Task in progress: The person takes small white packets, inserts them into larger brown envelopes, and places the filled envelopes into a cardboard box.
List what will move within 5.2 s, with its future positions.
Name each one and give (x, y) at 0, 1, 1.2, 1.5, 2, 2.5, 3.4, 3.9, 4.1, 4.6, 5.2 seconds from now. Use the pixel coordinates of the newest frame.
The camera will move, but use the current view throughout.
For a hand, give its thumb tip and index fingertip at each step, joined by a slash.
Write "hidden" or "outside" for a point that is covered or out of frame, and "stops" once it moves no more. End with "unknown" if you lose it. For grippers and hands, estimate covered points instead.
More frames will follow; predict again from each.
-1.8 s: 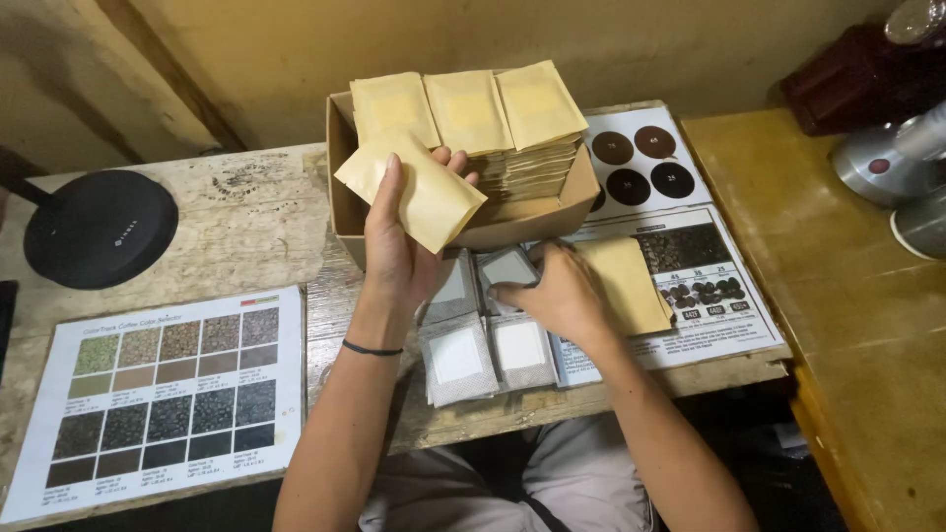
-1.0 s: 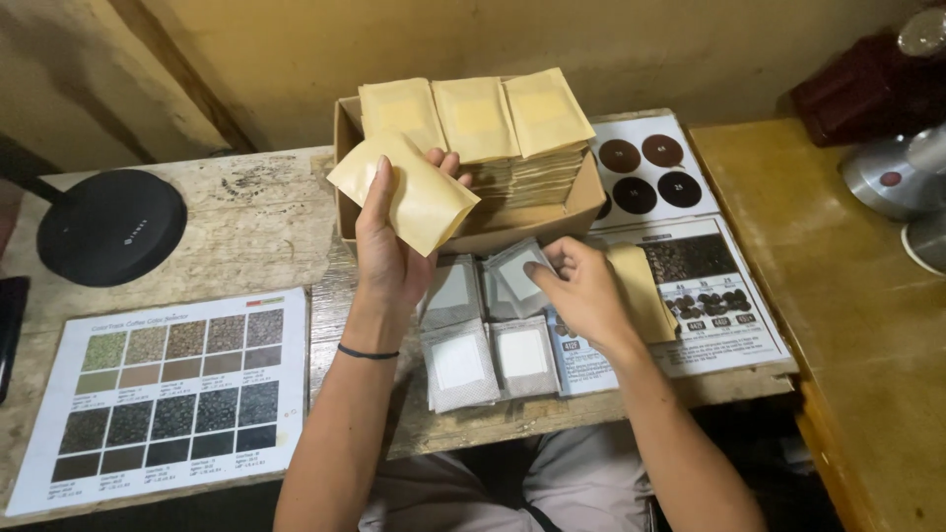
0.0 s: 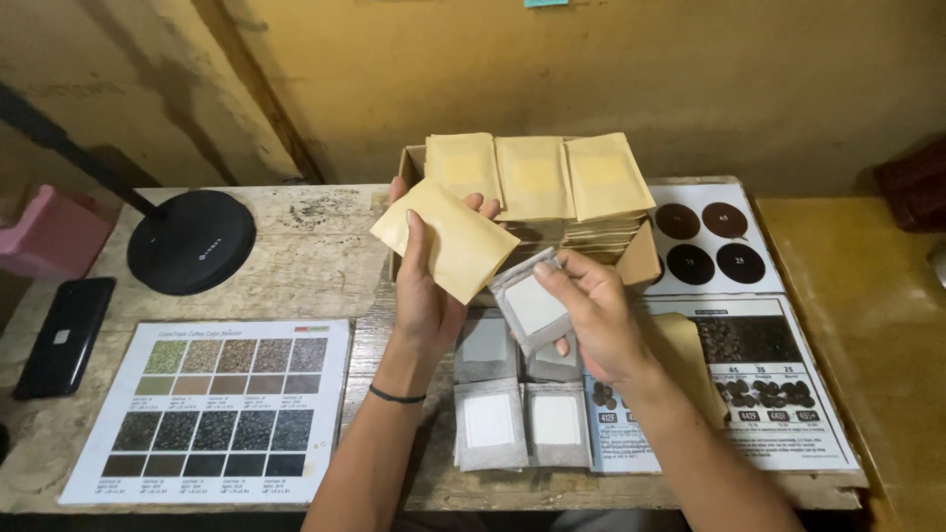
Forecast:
brown paper envelope: (445, 238) (473, 252) (473, 251) (472, 250) (478, 252) (497, 248) (456, 255) (465, 263) stops
small white packet: (534, 301) (535, 325) (530, 322) (527, 322) (527, 326) (524, 318) (517, 302) (499, 319) (488, 319) (482, 319) hidden
left hand: (406, 211)/(401, 179) (441, 226)/(429, 187) (443, 224)/(430, 183) (443, 224)/(432, 179) (456, 228)/(439, 178) (481, 255)/(436, 196) (433, 228)/(447, 194) (426, 230)/(434, 203) (419, 227)/(433, 204) (419, 226)/(438, 205) (429, 225)/(449, 206)
right hand: (534, 265)/(525, 277) (535, 284)/(528, 297) (527, 292)/(521, 297) (522, 303)/(521, 305) (518, 302)/(519, 296) (545, 288)/(537, 278) (545, 309)/(527, 305) (517, 307)/(509, 309) (515, 305)/(505, 304) (505, 309)/(494, 303) (484, 325)/(497, 299)

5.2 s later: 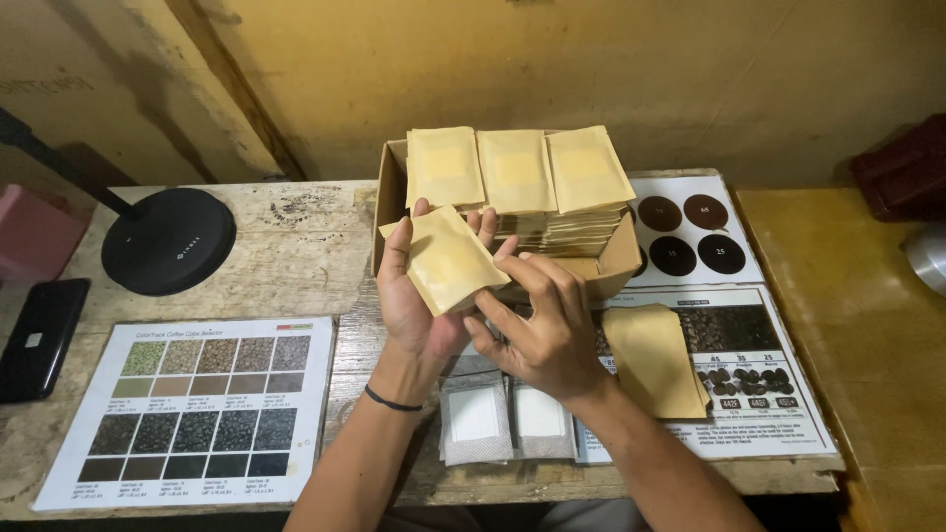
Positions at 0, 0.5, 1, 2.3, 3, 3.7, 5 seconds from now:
brown paper envelope: (446, 259) (448, 258) (479, 266) (516, 220) (515, 238) (534, 240) (521, 245)
left hand: (407, 219)/(428, 199) (412, 217)/(430, 196) (484, 234)/(524, 207) (527, 261)/(512, 248) (523, 269)/(501, 259) (493, 252)/(486, 262) (507, 255)/(479, 224)
right hand: (463, 317)/(476, 291) (461, 318)/(485, 298) (509, 299)/(507, 311) (541, 259)/(546, 278) (548, 253)/(554, 249) (569, 243)/(582, 259) (544, 265)/(556, 263)

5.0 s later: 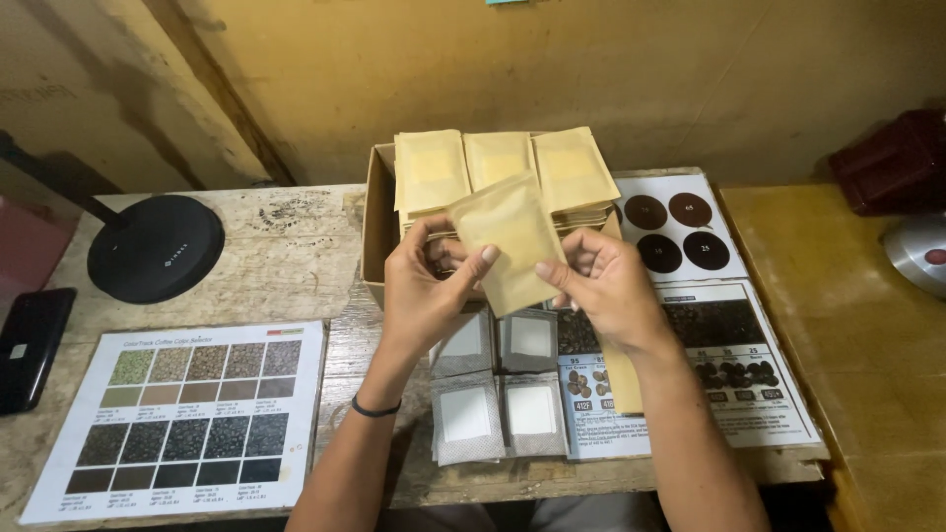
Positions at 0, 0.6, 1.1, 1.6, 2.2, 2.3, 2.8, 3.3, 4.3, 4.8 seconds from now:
brown paper envelope: (508, 244) (566, 172) (575, 166) stops
brown paper envelope: (628, 365) (628, 365) (628, 365) (628, 365) (628, 365) (628, 365) (628, 365) (628, 365) (639, 355) (563, 284)
left hand: (494, 254)/(466, 223) (470, 240)/(451, 215) (472, 247)/(462, 219) (475, 245)/(462, 221) (486, 248)/(473, 222) (496, 252)/(481, 230) (592, 354)/(596, 331) (626, 432)/(618, 403) (632, 406)/(625, 389) (501, 293)/(500, 289)
right hand: (532, 262)/(543, 261) (592, 201)/(601, 199) (600, 170)/(616, 167) (598, 180)/(598, 175) (640, 201)/(645, 229) (643, 237)/(644, 270) (650, 424)/(649, 393) (671, 418)/(657, 390) (671, 395)/(656, 391) (630, 280)/(628, 282)

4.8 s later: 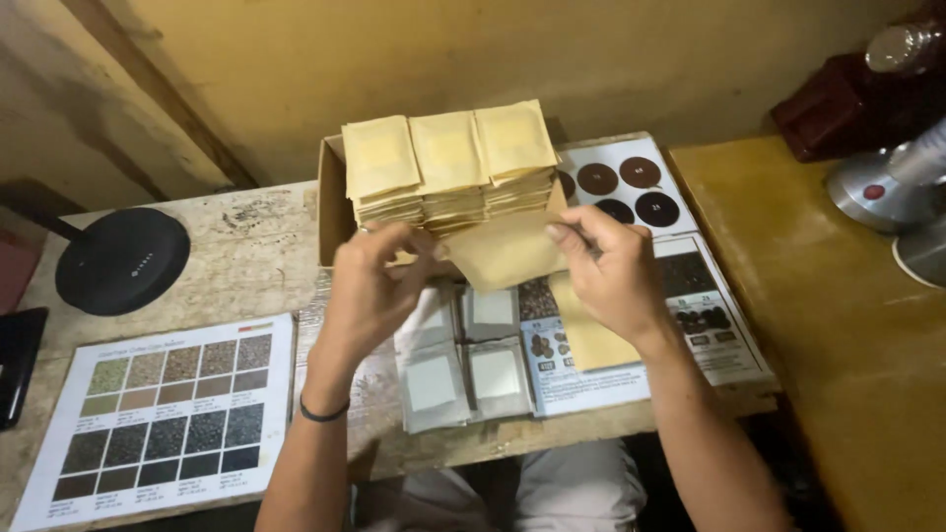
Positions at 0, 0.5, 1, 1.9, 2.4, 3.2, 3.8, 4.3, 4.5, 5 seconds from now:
brown paper envelope: (507, 248) (456, 225) (426, 231) (421, 227) (427, 228) (443, 222) (448, 218) (455, 213) (462, 211) (445, 222)
left hand: (439, 257)/(435, 252) (453, 235)/(440, 211) (462, 259)/(441, 249) (446, 248)/(443, 255) (440, 251)/(432, 244) (371, 212)/(387, 219) (376, 212)/(390, 219) (387, 215)/(390, 231) (394, 231)/(391, 238) (363, 212)/(372, 212)
right hand: (554, 231)/(553, 233) (444, 206)/(433, 210) (436, 234)/(430, 225) (443, 233)/(432, 226) (478, 242)/(477, 231) (482, 211)/(493, 222) (489, 198)/(490, 198) (503, 190)/(500, 193) (510, 186)/(508, 191) (491, 205)/(491, 205)

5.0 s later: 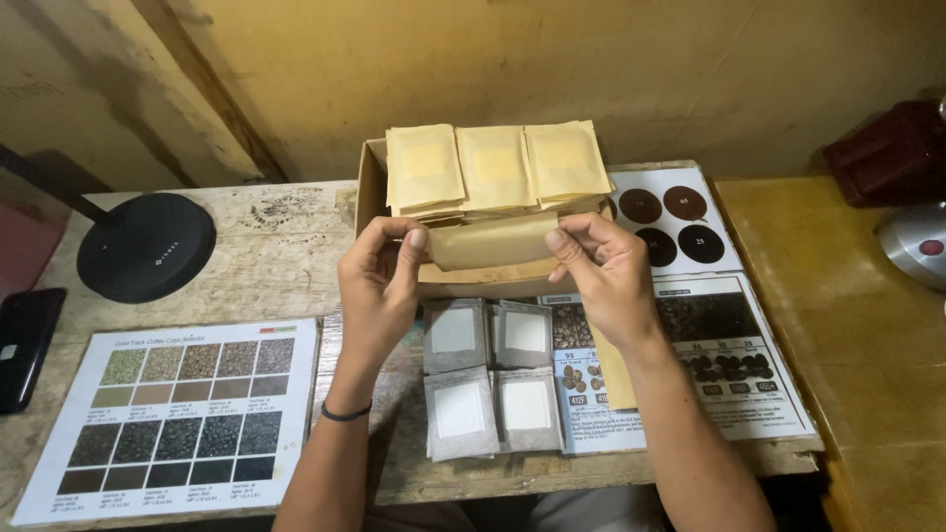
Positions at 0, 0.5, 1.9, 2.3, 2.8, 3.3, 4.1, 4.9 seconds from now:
brown paper envelope: (492, 242) (459, 242) (431, 258) (430, 258) (426, 253) (410, 248) (376, 234) (405, 243)
small white packet: (528, 409) (528, 409) (528, 409) (526, 409) (528, 406) (544, 369) (468, 286) (479, 310)
left hand: (420, 231)/(428, 232) (418, 216)/(449, 218) (402, 231)/(401, 197) (400, 230)/(402, 195) (393, 226)/(398, 193) (369, 223)/(380, 192) (333, 216)/(330, 184) (371, 219)/(359, 183)
right hand: (553, 234)/(550, 234) (501, 286)/(491, 284) (534, 401)/(561, 384) (518, 416)/(550, 382) (526, 421)/(542, 381) (550, 359)/(557, 346) (453, 276)/(454, 273) (476, 283)/(457, 300)

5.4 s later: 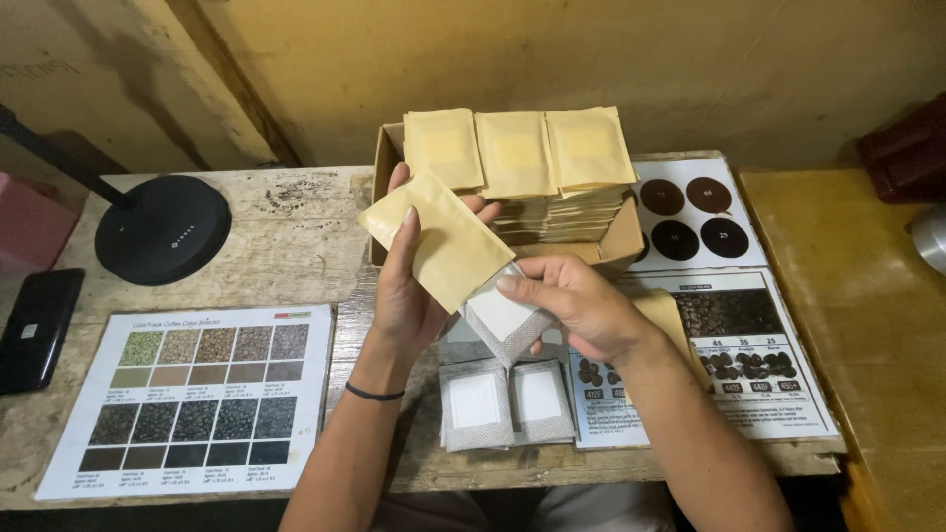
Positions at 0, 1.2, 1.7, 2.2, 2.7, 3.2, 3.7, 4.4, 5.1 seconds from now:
brown paper envelope: (439, 239) (465, 217) (431, 241) (421, 239) (427, 245) (431, 246) (436, 247) (453, 241) (489, 200)
small white packet: (506, 312) (538, 272) (493, 300) (476, 289) (461, 305) (449, 305) hidden hidden hidden
left hand: (410, 212)/(400, 168) (434, 217)/(398, 169) (439, 237)/(476, 209) (392, 219)/(379, 176) (398, 220)/(393, 181) (410, 222)/(416, 186) (417, 220)/(423, 183) (461, 221)/(477, 202) (509, 252)/(499, 290)
right hand: (503, 282)/(484, 298) (516, 267)/(519, 251) (493, 282)/(475, 271) (489, 292)/(472, 291) (476, 292)/(468, 292) (473, 292)/(457, 284) (481, 283)/(470, 282) (488, 282)/(496, 282) (522, 243)/(533, 267)

